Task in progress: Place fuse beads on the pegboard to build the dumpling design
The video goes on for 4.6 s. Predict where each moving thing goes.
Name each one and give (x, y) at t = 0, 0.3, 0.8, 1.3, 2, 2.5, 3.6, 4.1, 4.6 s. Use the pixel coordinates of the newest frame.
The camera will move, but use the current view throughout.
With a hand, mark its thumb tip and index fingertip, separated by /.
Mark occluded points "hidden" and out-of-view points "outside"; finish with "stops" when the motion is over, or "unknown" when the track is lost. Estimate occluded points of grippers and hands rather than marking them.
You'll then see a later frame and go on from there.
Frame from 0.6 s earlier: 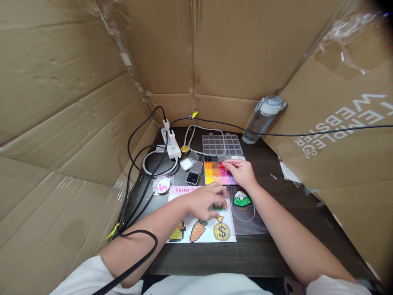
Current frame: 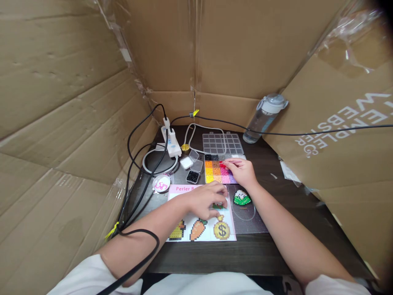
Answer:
pink tweezers: (232, 162) (233, 162) (232, 163) (239, 163) (282, 216) (276, 216) (276, 216) (275, 216) (278, 213)
right hand: (224, 162)/(224, 163) (225, 161)/(224, 162) (224, 162)/(224, 163) (230, 159)/(229, 161) (276, 213)/(277, 210) (267, 212)/(265, 211) (264, 212)/(263, 210) (263, 212)/(262, 210) (271, 211)/(270, 208)

